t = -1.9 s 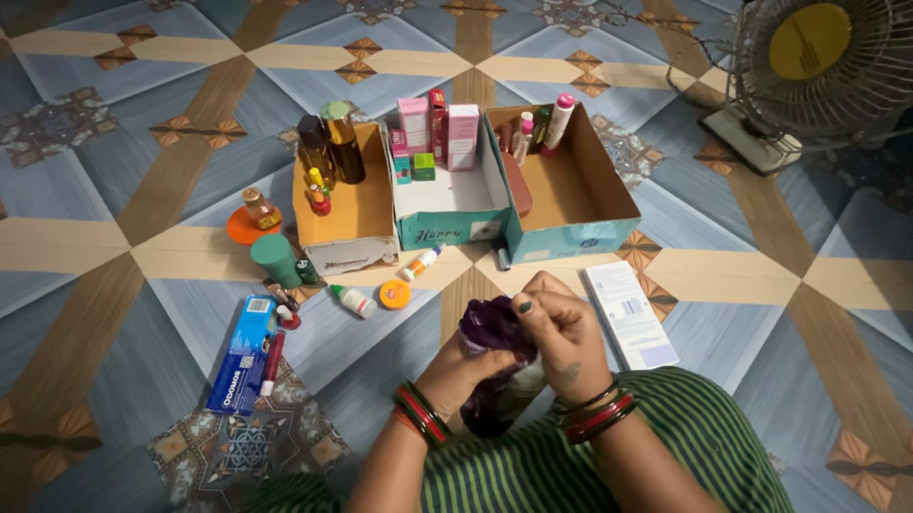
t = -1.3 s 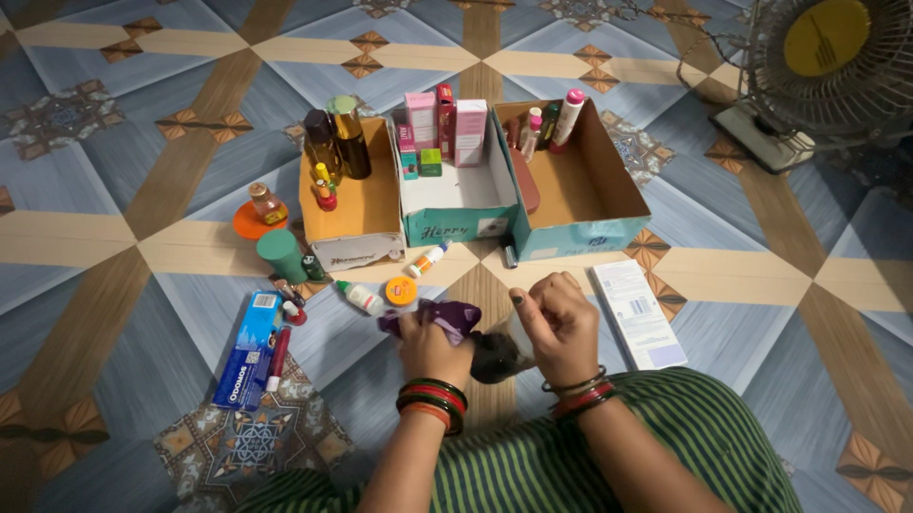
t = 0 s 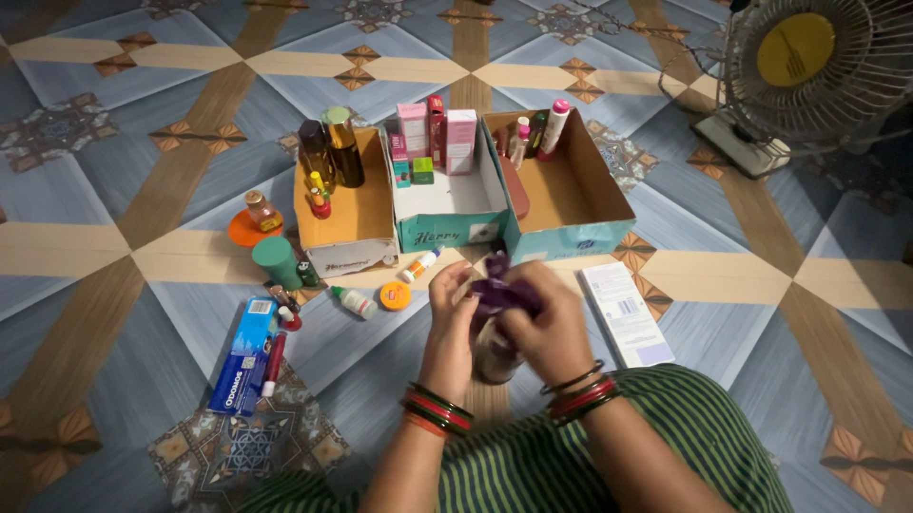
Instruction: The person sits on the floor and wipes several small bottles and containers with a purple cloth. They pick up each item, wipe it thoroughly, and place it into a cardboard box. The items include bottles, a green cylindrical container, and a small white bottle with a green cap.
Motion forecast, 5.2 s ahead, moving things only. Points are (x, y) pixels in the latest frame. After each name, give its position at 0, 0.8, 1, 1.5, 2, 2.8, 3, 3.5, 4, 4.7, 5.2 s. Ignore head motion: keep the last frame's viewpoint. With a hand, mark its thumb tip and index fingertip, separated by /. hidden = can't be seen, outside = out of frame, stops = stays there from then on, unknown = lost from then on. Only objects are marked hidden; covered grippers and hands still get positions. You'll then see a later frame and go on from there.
purple patterned cloth: (499, 292) (506, 308) (528, 326) (496, 321) (484, 315) (493, 419) (484, 391) (520, 319) (525, 289) (503, 264) (468, 319)
clear bottle of dark liquid with yellow neck: (495, 351) (513, 357) (509, 344) (465, 316) (444, 308) (446, 332) (427, 307) (451, 307) (491, 324) (489, 343) (424, 295)
left hand: (468, 293)/(464, 265) (529, 369)/(496, 315) (527, 363)/(489, 313) (478, 307)/(462, 287) (451, 290)/(433, 281) (443, 291)/(412, 258) (443, 294)/(390, 258) (481, 291)/(421, 263) (508, 301)/(486, 291) (516, 305)/(484, 289) (416, 274)/(396, 262)
right hand: (511, 311)/(510, 285) (511, 303)/(495, 310) (531, 325)/(513, 335) (490, 321)/(491, 280) (480, 308)/(475, 294) (489, 334)/(454, 327) (491, 328)/(448, 325) (522, 297)/(498, 300) (530, 276)/(501, 269) (515, 267)/(488, 280) (459, 338)/(466, 295)

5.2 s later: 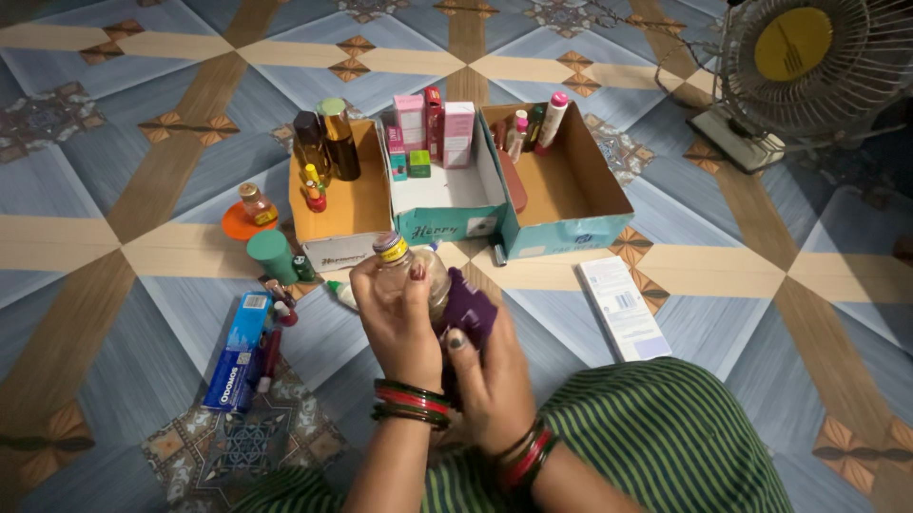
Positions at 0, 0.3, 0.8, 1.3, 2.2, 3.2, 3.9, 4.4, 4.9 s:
purple patterned cloth: (468, 316) (490, 394) (493, 386) (481, 300) (461, 318) (474, 315) (494, 300) (553, 309) (553, 320)
clear bottle of dark liquid with yellow neck: (424, 292) (437, 316) (432, 294) (477, 331) (472, 345) (474, 350) (470, 322) (475, 332) (468, 321)
left hand: (416, 271)/(394, 259) (421, 283)/(389, 257) (452, 273)/(389, 246) (491, 334)/(466, 311) (490, 355)/(475, 314) (473, 336)/(458, 306) (501, 324)/(466, 297) (484, 357)/(459, 309) (494, 346)/(445, 292)
right hand: (460, 336)/(465, 293) (499, 314)/(471, 311) (496, 323)/(477, 342) (489, 310)/(497, 294) (480, 299)/(468, 316) (490, 312)/(480, 301) (509, 312)/(504, 294) (585, 273)/(567, 276) (585, 271)/(561, 267)

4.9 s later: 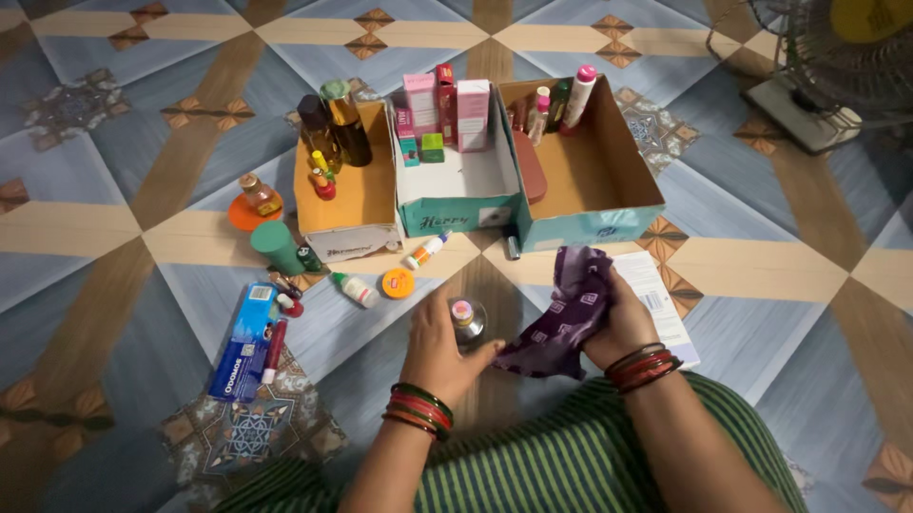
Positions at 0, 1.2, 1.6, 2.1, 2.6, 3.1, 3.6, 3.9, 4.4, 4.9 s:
purple patterned cloth: (568, 316) (527, 338) (514, 386) (527, 394) (517, 381) (533, 367) (499, 333) (507, 354) (536, 345) (545, 309)
left hand: (498, 345)/(448, 287) (497, 339)/(498, 330) (510, 358)/(512, 322) (512, 344)/(508, 330) (492, 327)/(491, 304) (516, 337)/(488, 301) (471, 326)/(465, 297) (481, 332)/(477, 308) (526, 345)/(511, 326) (478, 358)/(434, 302)
right hand: (606, 265)/(579, 259) (578, 324)/(556, 302) (541, 357)/(521, 329) (565, 349)/(543, 319) (550, 338)/(524, 327) (554, 326)/(557, 292) (520, 379)/(538, 302) (529, 376)/(539, 340) (550, 362)/(553, 325) (549, 319)/(557, 283)

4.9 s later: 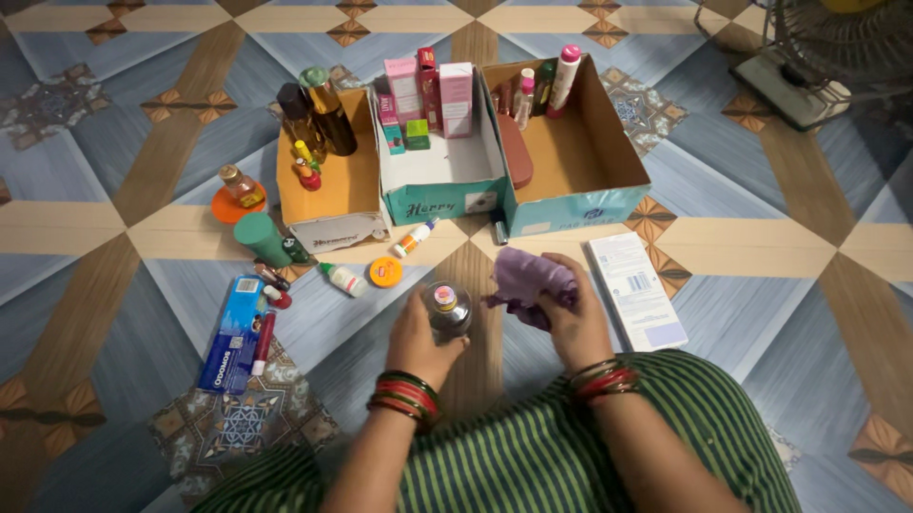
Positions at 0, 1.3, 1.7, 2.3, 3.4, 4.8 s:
purple patterned cloth: (532, 285) (520, 303) (507, 326) (526, 313) (523, 315) (514, 302)
clear bottle of dark liquid with yellow neck: (448, 312) (462, 292) (477, 313) (503, 333) (466, 296) (466, 307)
left hand: (467, 337)/(421, 282) (474, 314)/(444, 269) (498, 342)/(475, 290) (519, 370)/(500, 302) (492, 316)/(444, 267) (486, 317)/(440, 266)
right hand: (536, 295)/(543, 259) (530, 300)/(511, 278) (515, 311)/(511, 278) (538, 280)/(515, 292) (527, 291)/(529, 299) (525, 288)/(502, 293)

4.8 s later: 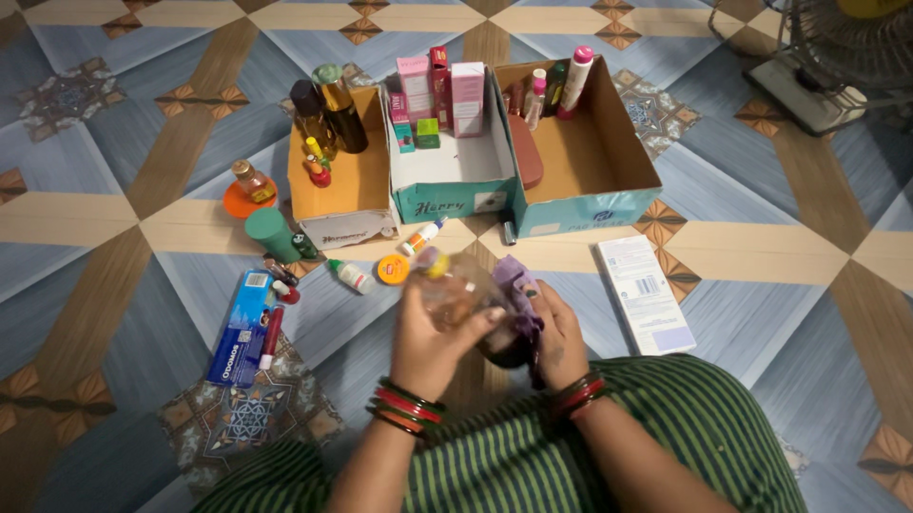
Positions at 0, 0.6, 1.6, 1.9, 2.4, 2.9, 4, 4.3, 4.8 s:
purple patterned cloth: (521, 302) (528, 304) (435, 286) (403, 287) (479, 291) (490, 302) (463, 288) (414, 289) (439, 285)
clear bottle of dark liquid with yellow neck: (474, 306) (463, 309) (466, 341) (458, 313) (508, 288) (515, 287) (503, 283) (484, 293) (495, 289)
left hand: (493, 317)/(448, 266) (485, 334)/(450, 283) (437, 301)/(419, 252) (379, 299)/(373, 256) (476, 312)/(451, 271) (499, 347)/(470, 273) (477, 304)/(460, 279) (426, 272)/(425, 290) (455, 281)/(444, 281)
right hand: (532, 288)/(509, 293) (547, 290)/(530, 297) (509, 281)/(465, 258) (462, 333)/(461, 264) (496, 300)/(502, 261) (508, 297)/(516, 265) (489, 307)/(507, 259) (500, 309)/(516, 249) (497, 312)/(513, 256)

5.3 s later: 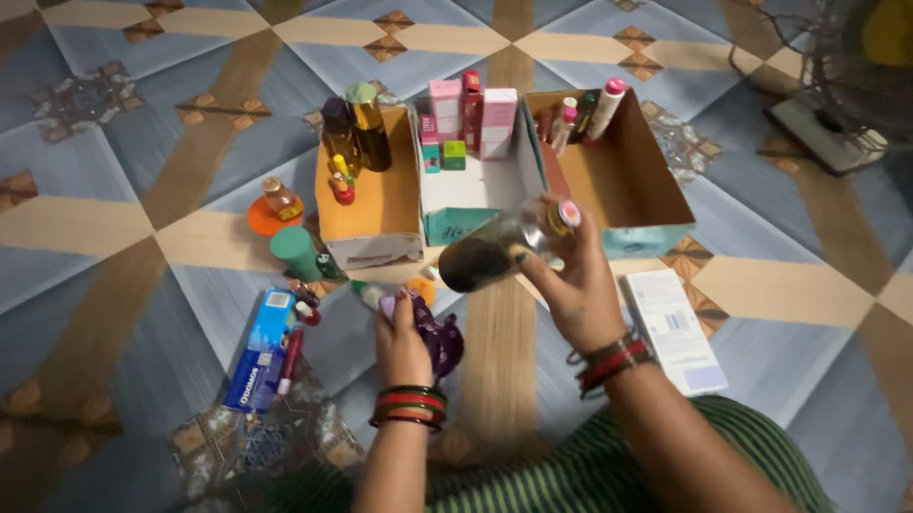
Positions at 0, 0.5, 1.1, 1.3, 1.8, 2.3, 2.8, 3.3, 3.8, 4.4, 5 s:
purple patterned cloth: (432, 336) (451, 321) (466, 310) (471, 314) (469, 312) (471, 313) (443, 297) (513, 321) (543, 334) (514, 333) (523, 326)
clear bottle of dark liquid with yellow neck: (506, 247) (392, 137) (396, 144) (393, 142) (392, 144) stops
green cylindrical container: (297, 252) (297, 252) (297, 252) (297, 252) (297, 252) (297, 252) (297, 252) (297, 252) (297, 252) (296, 252) (291, 232)
left hand: (402, 293)/(401, 294) (411, 283)/(414, 285) (436, 280)/(448, 281) (443, 280)/(455, 286) (442, 280)/(457, 287) (443, 281)/(456, 288) (402, 271)/(408, 265) (545, 337)/(504, 285) (369, 276)/(331, 247) (312, 272)/(276, 226) (311, 232)/(267, 204)
right hand: (519, 257)/(544, 200) (384, 136)/(401, 91) (389, 135)/(394, 92) (382, 116)/(393, 89) (390, 109)/(374, 95) (380, 99)/(369, 79) (470, 232)/(452, 248) (521, 298)/(490, 308) (552, 309)/(542, 323) (514, 313)/(506, 327) (520, 308)/(512, 319)

